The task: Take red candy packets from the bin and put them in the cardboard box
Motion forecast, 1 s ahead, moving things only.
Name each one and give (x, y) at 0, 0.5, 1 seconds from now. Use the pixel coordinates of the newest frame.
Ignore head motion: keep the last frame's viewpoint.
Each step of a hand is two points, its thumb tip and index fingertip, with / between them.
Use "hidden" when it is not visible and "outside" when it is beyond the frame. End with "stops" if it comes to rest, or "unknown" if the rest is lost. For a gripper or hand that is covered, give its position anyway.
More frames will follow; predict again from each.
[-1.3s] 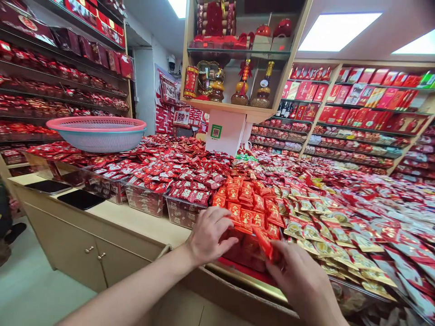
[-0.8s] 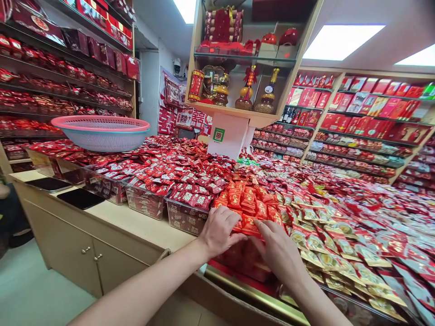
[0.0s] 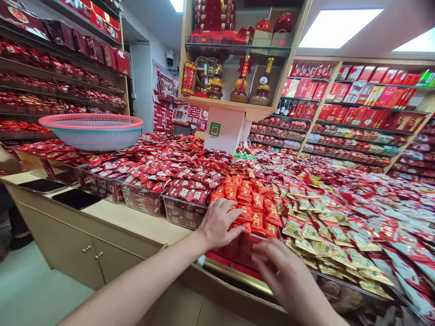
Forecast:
left hand: (244, 227)/(244, 211) outside outside

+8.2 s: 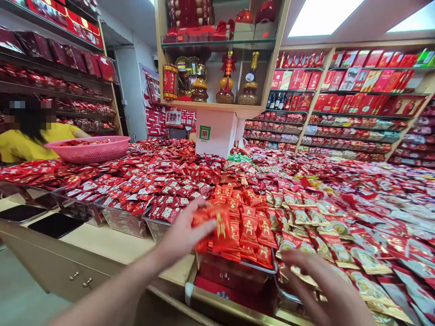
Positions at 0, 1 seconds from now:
bunch of red candy packets: (217, 228) (241, 192)
left hand: (219, 222)/(214, 209) (243, 180)/(240, 179)
right hand: (283, 257)/(276, 247) (254, 199)/(255, 198)

